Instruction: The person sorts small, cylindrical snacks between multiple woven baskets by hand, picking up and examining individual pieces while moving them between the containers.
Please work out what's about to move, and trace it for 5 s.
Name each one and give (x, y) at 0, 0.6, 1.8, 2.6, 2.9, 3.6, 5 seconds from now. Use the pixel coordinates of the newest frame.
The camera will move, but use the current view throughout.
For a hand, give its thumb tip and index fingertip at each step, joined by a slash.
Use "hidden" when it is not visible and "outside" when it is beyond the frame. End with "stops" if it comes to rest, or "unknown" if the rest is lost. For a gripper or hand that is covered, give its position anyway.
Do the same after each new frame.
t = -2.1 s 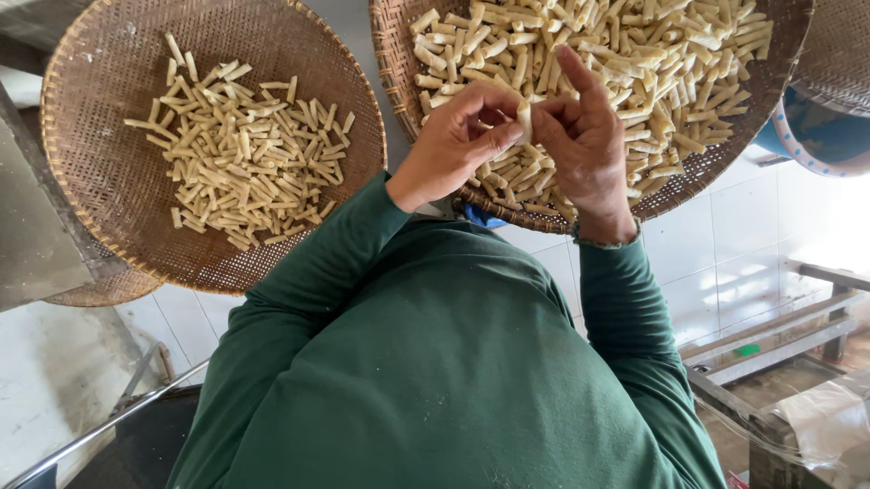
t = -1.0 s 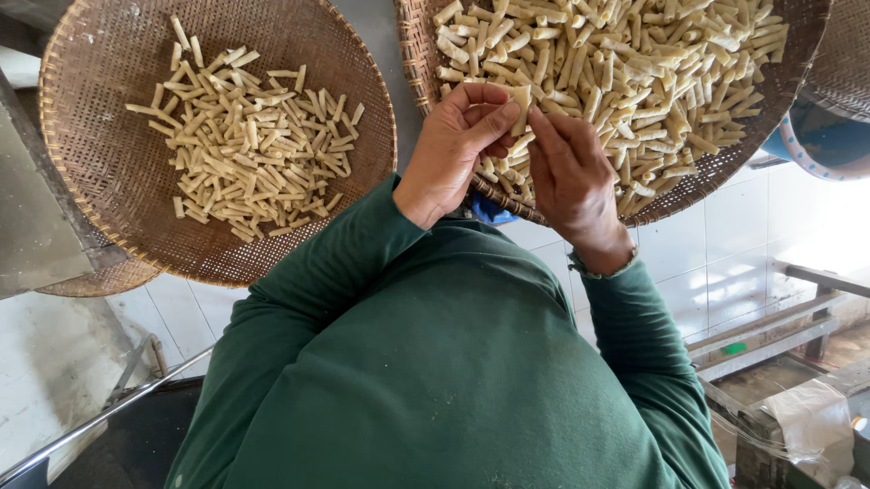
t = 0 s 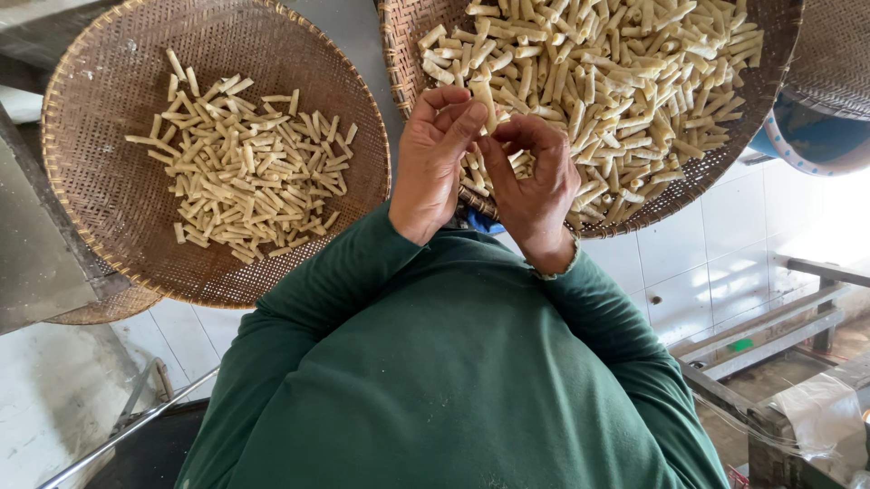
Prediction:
pale cylindrical snack stick: hidden hidden hidden (517, 134) (535, 142) (540, 147) (527, 162)
left hand: (472, 116)/(464, 96) (464, 116)/(452, 93) (247, 197)/(214, 198) (509, 150)/(512, 125) (525, 160)/(523, 139) (525, 164)/(528, 127) (511, 178)/(516, 163)
right hand: (483, 140)/(515, 124) (487, 125)/(525, 96) (496, 45)/(465, 7) (510, 158)/(529, 112) (538, 164)/(544, 137) (541, 170)/(563, 151) (531, 173)/(562, 129)

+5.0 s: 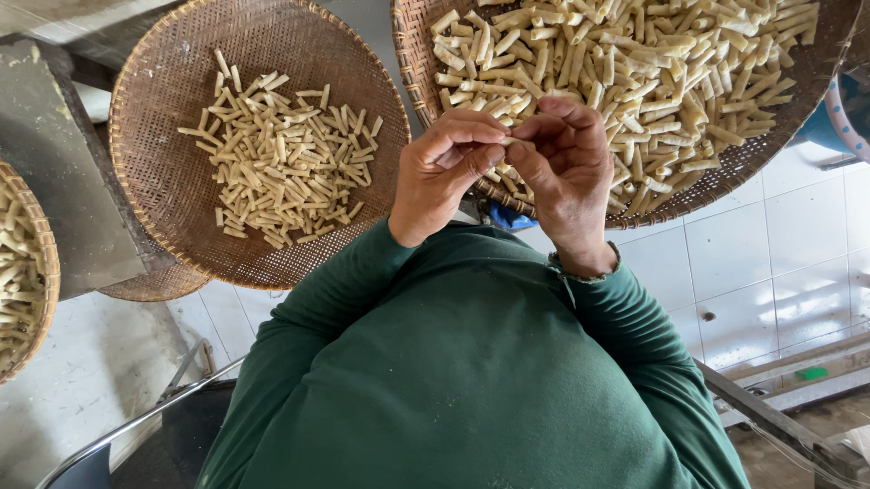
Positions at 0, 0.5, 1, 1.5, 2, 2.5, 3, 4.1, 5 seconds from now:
pale cylindrical snack stick: hidden hidden hidden hidden hidden hidden (580, 149) (516, 158) (557, 160)
left hand: (494, 155)/(496, 139) (470, 152)/(468, 134) (272, 164)/(260, 153) (360, 149)/(355, 133) (527, 174)/(535, 149) (507, 173)/(512, 154) (558, 149)/(576, 135) (520, 163)/(502, 145) (562, 165)/(546, 154)
right hand: (517, 151)/(546, 104) (508, 161)/(530, 101) (660, 74)/(662, 38) (629, 73)/(627, 41) (659, 76)/(694, 36) (630, 114)/(645, 68) (581, 162)/(631, 110) outside outside

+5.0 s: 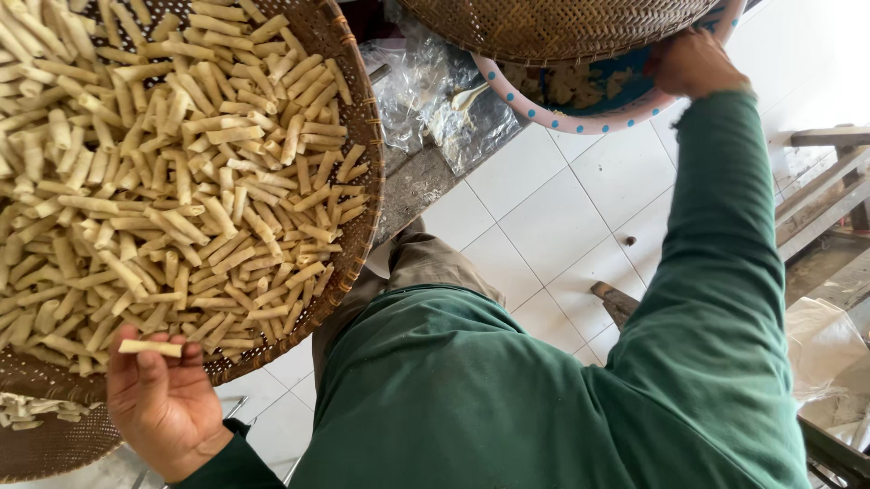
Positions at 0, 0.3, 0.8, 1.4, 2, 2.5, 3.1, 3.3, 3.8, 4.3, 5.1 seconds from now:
pale cylindrical snack stick: (151, 348) (171, 329) (118, 373) (95, 367) (77, 361) (104, 337) (59, 379) (48, 393) (0, 399) outside hidden
left hand: (148, 358)/(137, 346) (158, 341)/(153, 319) (108, 376)/(116, 340) (94, 366)/(107, 335) (84, 359)/(100, 340) (85, 352)/(96, 328) (65, 390)/(55, 343) (55, 406)/(39, 352) (10, 421)/outside outside outside
right hand: (657, 65)/(644, 56) (595, 124)/(578, 116) (196, 370)/(140, 390) (133, 384)/(81, 386) (162, 378)/(43, 395) (132, 365)/(81, 365) (91, 387)/(47, 376) (85, 393)/(38, 380) (82, 415)/(1, 406) (157, 350)/(117, 318) (491, 235)/(494, 222)

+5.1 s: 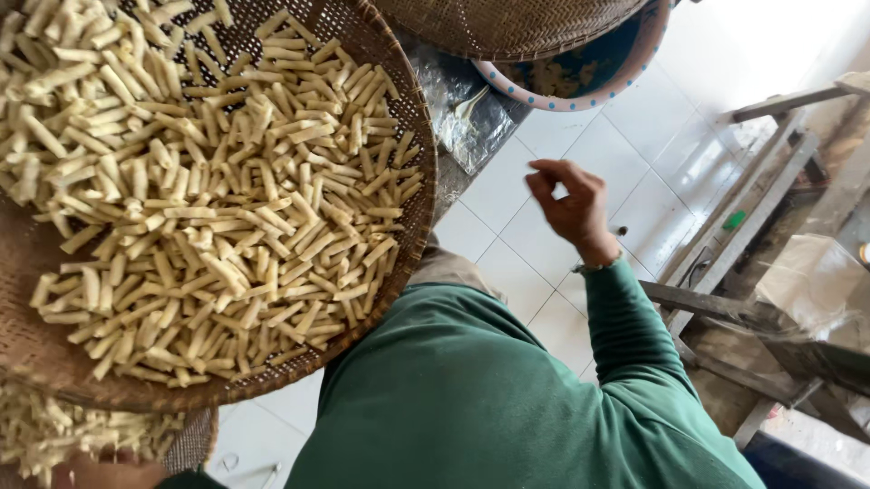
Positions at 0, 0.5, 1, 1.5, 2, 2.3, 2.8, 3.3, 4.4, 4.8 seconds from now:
pale cylindrical snack stick: hidden hidden hidden (270, 205) (246, 244) (249, 250) (262, 259) (267, 254) (91, 395) hidden
left hand: (36, 422)/(17, 430) (161, 342)/(143, 339) (246, 284)/(232, 269) (244, 278)/(222, 258) (260, 264)/(255, 238) (258, 267)/(265, 242) (265, 266)/(279, 246) (261, 266)/(276, 248) (98, 408)/(99, 399) (51, 471)/(59, 470)
right hand: (531, 177)/(534, 164) (427, 161)/(420, 128) (316, 209)/(296, 170) (267, 215)/(239, 173) (275, 255)/(260, 224) (282, 251)/(252, 253) (304, 237)/(243, 258) (303, 263)/(271, 272) (328, 278)/(321, 258) (308, 235)/(298, 213)

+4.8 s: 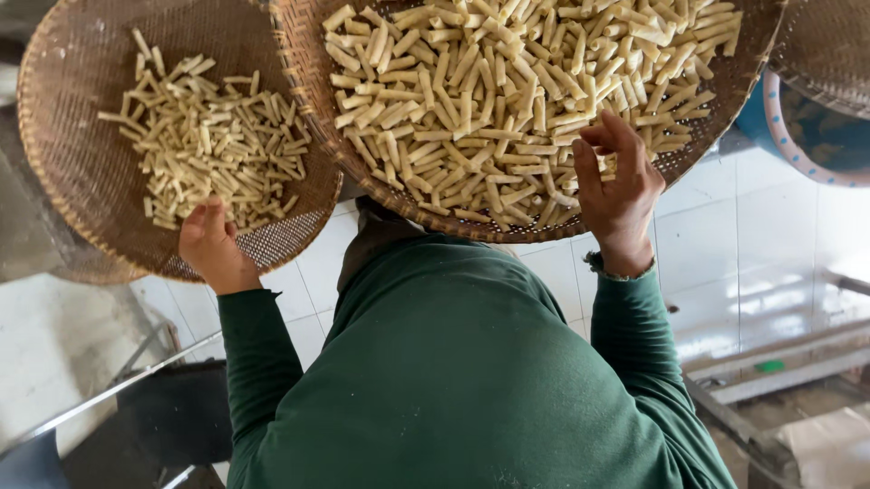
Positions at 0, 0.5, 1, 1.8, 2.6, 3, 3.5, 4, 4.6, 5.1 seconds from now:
handful of pale snack sticks: hidden hidden hidden (483, 76) (447, 62) (181, 90) (190, 50) hidden hidden hidden
pale cylindrical snack stick: hidden hidden hidden hidden hidden hidden hidden (234, 68) (280, 125) (328, 185)
left hand: (213, 200)/(216, 204) (174, 121)/(146, 120) (464, 164)/(483, 110) (445, 30)/(473, 21) (408, 16)/outside (114, 59)/(157, 48) (207, 52)/(199, 35) (230, 61)/(228, 58) (265, 130)/(258, 118) (331, 187)/(318, 165)
right hand: (579, 141)/(602, 115) (556, 170)/(578, 130) (491, 191)/(505, 128) (543, 55)/(525, 43) (364, 124)/(392, 36) (420, 127)/(455, 74) (576, 212)/(608, 197) (663, 235)/(699, 227) outside (852, 183)/(854, 178)

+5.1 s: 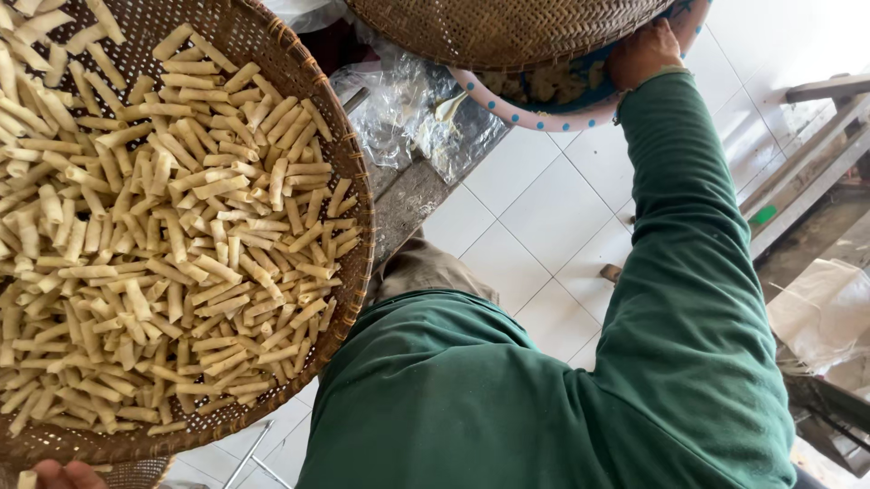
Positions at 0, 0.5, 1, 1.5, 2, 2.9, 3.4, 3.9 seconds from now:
pale cylindrical snack stick: (26, 480) (69, 452) (80, 423) (186, 369) (110, 433) (114, 427) (117, 437) (114, 439)
left hand: (24, 484)/(3, 469) (60, 472)/(48, 457) (71, 443)/(57, 430) (165, 394)/(150, 350) (94, 443)/(92, 405) (84, 443)/(90, 408) (87, 455)/(93, 418) (83, 457)/(88, 419)
right hand: (618, 69)/(620, 61) (607, 57)/(606, 37) (648, 65)/(627, 64) (345, 332)/(310, 348) (165, 426)/(108, 450) (136, 427)/outside (146, 431)/outside (149, 408)/(78, 453)

